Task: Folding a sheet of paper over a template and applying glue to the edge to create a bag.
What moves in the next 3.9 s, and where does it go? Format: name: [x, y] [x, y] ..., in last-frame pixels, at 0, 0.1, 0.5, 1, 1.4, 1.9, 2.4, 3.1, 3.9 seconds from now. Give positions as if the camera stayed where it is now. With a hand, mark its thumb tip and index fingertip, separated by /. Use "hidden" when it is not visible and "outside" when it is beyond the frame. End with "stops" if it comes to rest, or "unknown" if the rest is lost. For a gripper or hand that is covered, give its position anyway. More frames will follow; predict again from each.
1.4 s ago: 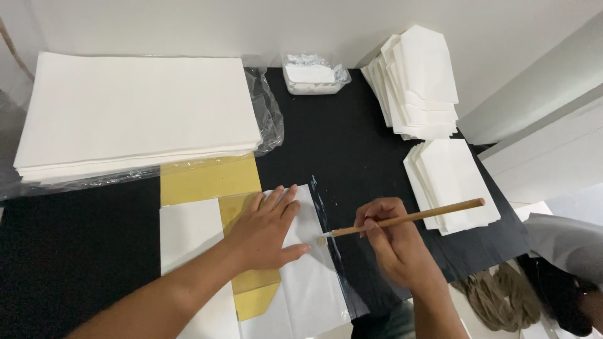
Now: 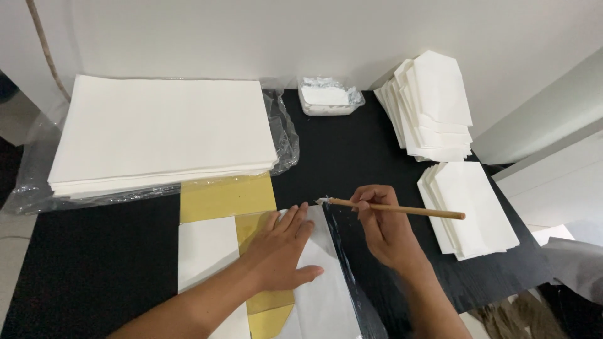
wooden-handled glue brush: [390, 208] [390, 214] [396, 249] [413, 294] [427, 321] [440, 333] outside [474, 328] [370, 102]
left hand: [324, 269]/[313, 225] [324, 272]/[315, 226] [324, 270]/[314, 225] [324, 269]/[314, 223] [324, 269]/[314, 223] [323, 267]/[315, 221] [323, 260]/[308, 211] [321, 246]/[311, 210] [315, 234]/[305, 201]
right hand: [362, 205]/[361, 201] [362, 210]/[360, 206] [364, 241]/[365, 237] [377, 279]/[375, 275] [385, 302]/[384, 299] [396, 318]/[391, 312] [403, 333]/[400, 326] [431, 324]/[423, 319] [364, 94]/[357, 95]

